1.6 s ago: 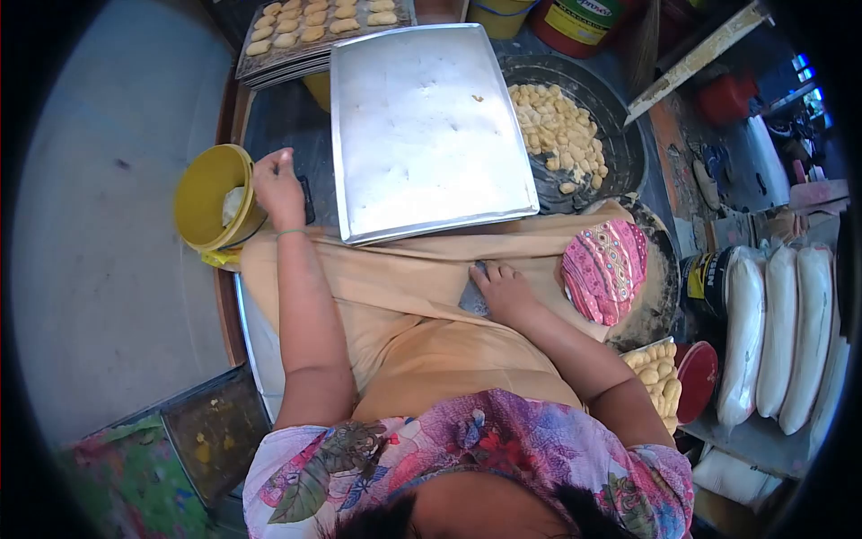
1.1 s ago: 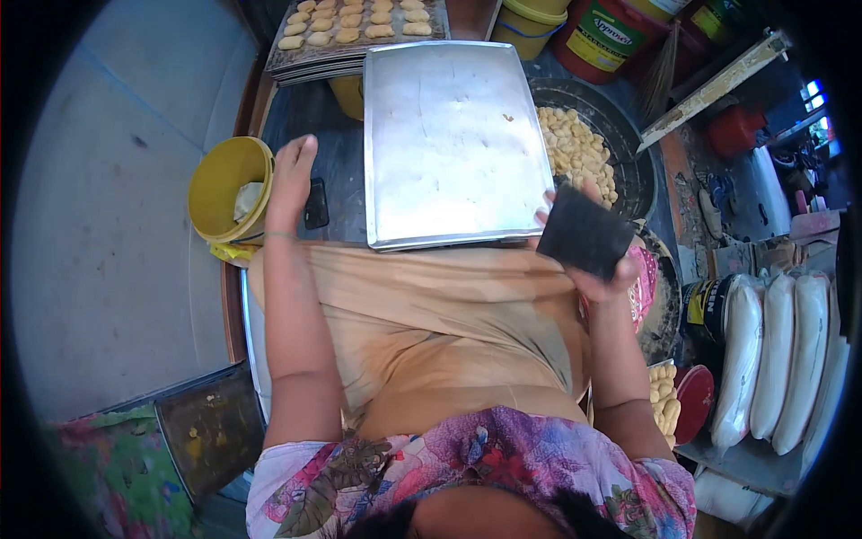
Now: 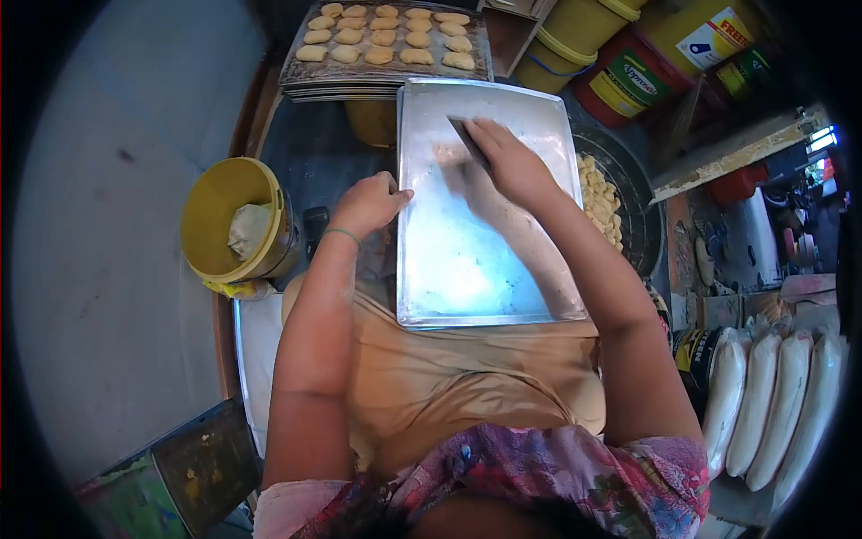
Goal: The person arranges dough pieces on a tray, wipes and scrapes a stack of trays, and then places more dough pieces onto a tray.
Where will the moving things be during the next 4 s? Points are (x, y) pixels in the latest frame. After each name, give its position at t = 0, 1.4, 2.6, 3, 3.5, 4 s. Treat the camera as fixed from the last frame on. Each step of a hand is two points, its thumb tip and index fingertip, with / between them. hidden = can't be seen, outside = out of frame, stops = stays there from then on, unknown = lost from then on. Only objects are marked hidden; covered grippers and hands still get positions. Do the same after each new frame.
dark metal dough scraper: (467, 140) (466, 113) (403, 389) stops
pink patterned cloth: hidden hidden (631, 348) (469, 260) (581, 208) (407, 94)
shiny metal baking tray: (488, 202) (488, 201) (502, 215) (496, 208) (492, 204) (496, 201)
left hand: (408, 196)/(391, 196) (404, 196)/(389, 190) (401, 216)/(397, 223) (400, 209)/(400, 198) (407, 216)/(399, 185) (408, 223)/(398, 189)
right hand: (485, 157)/(473, 124) (483, 125)/(477, 100) (618, 372)/(631, 344) (449, 289)/(444, 246) (564, 232)/(580, 200) (369, 108)/(392, 94)

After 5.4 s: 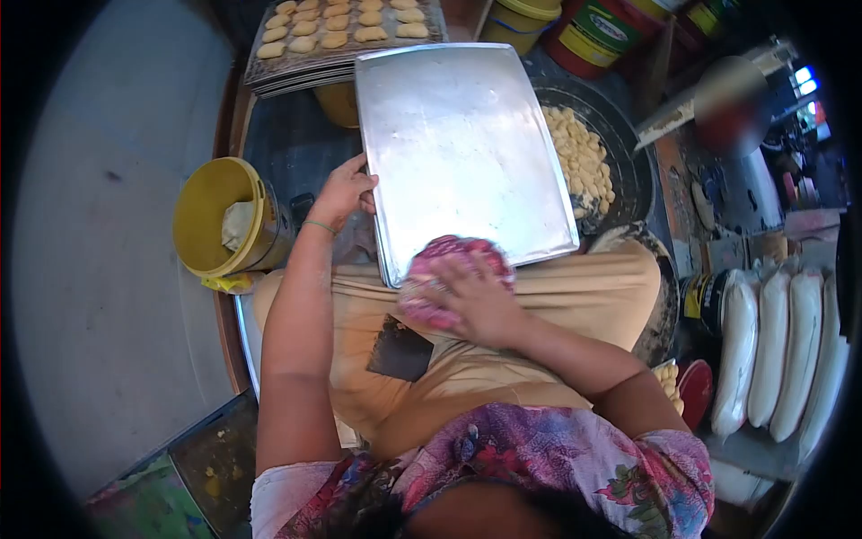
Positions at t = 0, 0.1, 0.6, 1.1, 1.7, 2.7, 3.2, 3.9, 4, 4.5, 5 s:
pink patterned cloth: (455, 280) (510, 253) (436, 215) (509, 65) (545, 274) (579, 340) (579, 340) hidden hidden hidden hidden
shiny metal baking tray: (461, 159) (458, 159) (457, 157) (453, 164) (454, 158) (474, 163) (464, 161) (479, 138) stops
left hand: (377, 177)/(376, 156) (378, 178)/(377, 156) (348, 148)/(370, 162) (376, 161)/(365, 155) (371, 161)/(367, 156) (430, 141)/(415, 119) (504, 91)/(486, 62) (554, 80)/(537, 69) (553, 79)/(538, 70) (555, 83)/(539, 70) (551, 86)/(538, 71)
right hand: (450, 326)/(420, 282) (496, 298)/(483, 255) (412, 250)/(389, 216) (473, 54)/(485, 37) (549, 300)/(543, 269) (569, 113)/(576, 81) (566, 86)/(574, 70) (523, 127)/(516, 134) (520, 116)/(526, 119) (519, 163)/(525, 149) (531, 186)/(536, 174)

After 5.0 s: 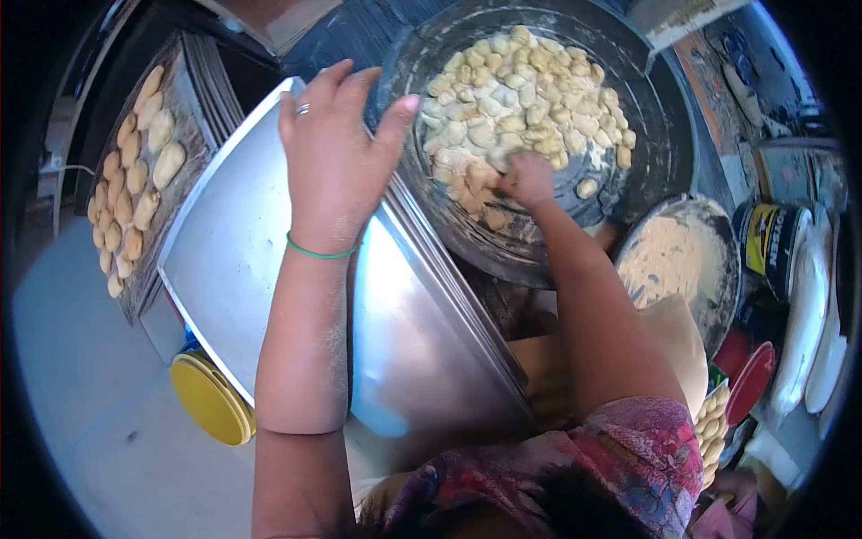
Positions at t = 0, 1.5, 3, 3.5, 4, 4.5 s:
right hand: (505, 188)/(506, 160) (425, 159)/(450, 138) (522, 102)/(493, 101) (490, 177)/(496, 144) (466, 189)/(455, 168) (457, 167)/(467, 139)

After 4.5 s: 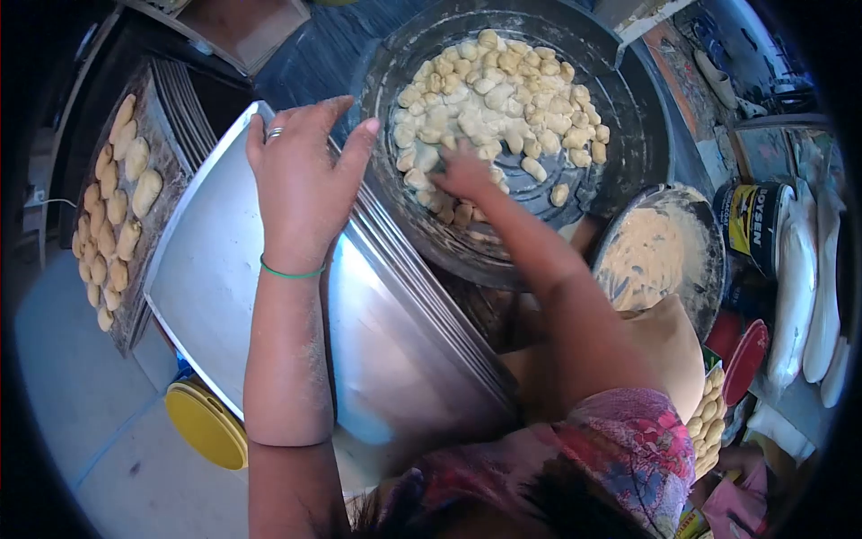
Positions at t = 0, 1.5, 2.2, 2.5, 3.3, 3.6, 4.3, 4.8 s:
right hand: (432, 176)/(440, 148) (518, 150)/(547, 147) (435, 189)/(435, 166) (523, 146)/(536, 126) (492, 133)/(516, 114) (563, 125)/(550, 123) (526, 132)/(528, 126) (427, 189)/(443, 142)

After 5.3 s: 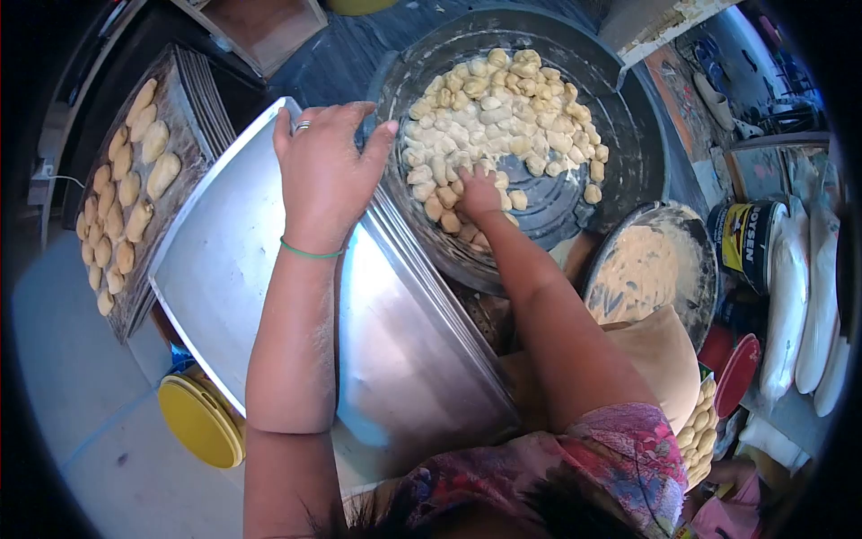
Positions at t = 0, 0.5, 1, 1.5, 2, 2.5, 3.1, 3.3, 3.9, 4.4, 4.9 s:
dough piece: hidden hidden hidden hidden (283, 451) (174, 362) (167, 309) stops
dough piece: hidden hidden hidden hidden (346, 420) (169, 376) (183, 285) (188, 278) hidden hidden (188, 275)
dough piece: hidden hidden hidden hidden hidden (268, 411) (266, 390) (179, 295) (200, 253) stops
dough piece: hidden hidden hidden hidden hidden (299, 317) (299, 317) (299, 317) (236, 255) (249, 173) (247, 193)
long dough piece: hidden hidden hidden (357, 409) (359, 429) stops
left hand: (393, 126)/(370, 110) (388, 124)/(364, 109) (274, 101)/(319, 91) (306, 426)/(274, 402) (292, 450)/(268, 437) (172, 365)/(157, 341) (158, 300)/(149, 289) (199, 292)/(188, 275) (213, 278)/(188, 253) (233, 290)/(197, 253) (252, 395)/(232, 363)
right hand: (460, 206)/(457, 170) (513, 166)/(523, 149) (510, 154)/(501, 60) (317, 378)/(297, 285) (358, 431)/(347, 381) (188, 377)/(162, 328) (281, 380)/(264, 369) (189, 278)/(174, 265) (242, 269)/(231, 235) (252, 189)/(242, 155) (292, 365)/(272, 328)

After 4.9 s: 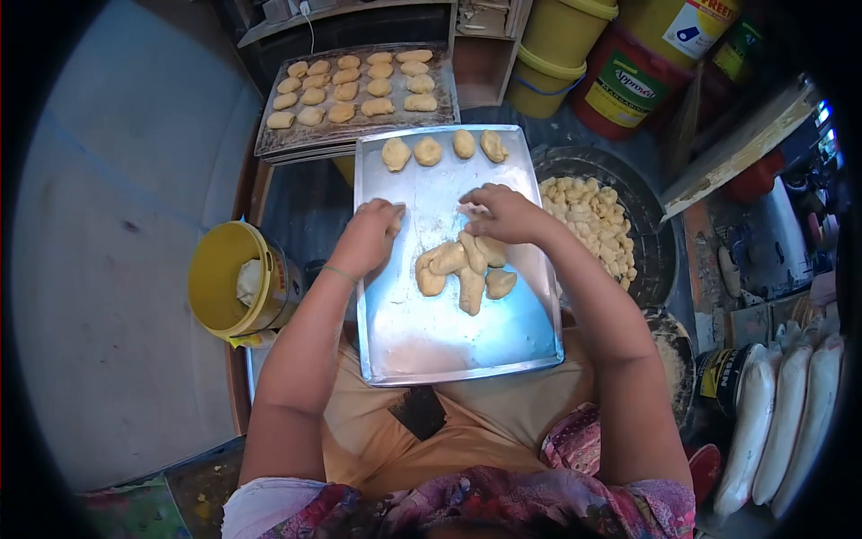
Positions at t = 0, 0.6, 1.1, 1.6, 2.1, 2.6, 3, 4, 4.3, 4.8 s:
dough piece: (395, 222) (396, 190) (404, 189) (404, 186) (404, 189) (400, 188) (397, 188) (394, 185) (401, 190) (401, 190)
dough piece: (505, 226) (505, 226) (435, 184) stops
dough piece: (488, 228) (488, 228) (490, 205) (492, 182) (471, 180) stops
dough piece: (473, 252) (473, 252) (473, 252) (473, 252) (473, 252) (473, 252) (515, 182) (505, 182) stops
dough piece: (492, 251) (492, 251) (492, 251) (492, 251) (492, 251) (492, 251) (492, 251) (492, 251) (495, 236) (504, 211)
dough piece: (448, 259) (448, 259) (448, 259) (448, 259) (448, 259) (448, 259) (448, 259) (448, 259) (448, 259) (387, 239)
left hand: (395, 237)/(404, 209) (394, 202)/(396, 173) (405, 191)/(405, 179) (401, 198)/(399, 180) (406, 197)/(405, 177) (440, 212)/(446, 188) (443, 214)/(445, 187) (434, 213)/(438, 186) (431, 223)/(432, 199) (388, 245)/(381, 241)
right hand: (472, 220)/(468, 201) (457, 194)/(460, 173) (434, 177)/(446, 161) (487, 181)/(494, 171) (475, 181)/(481, 161) (470, 208)/(471, 181) (513, 175)/(514, 159) (470, 195)/(477, 169) (492, 250)/(500, 224) (463, 266)/(474, 240)

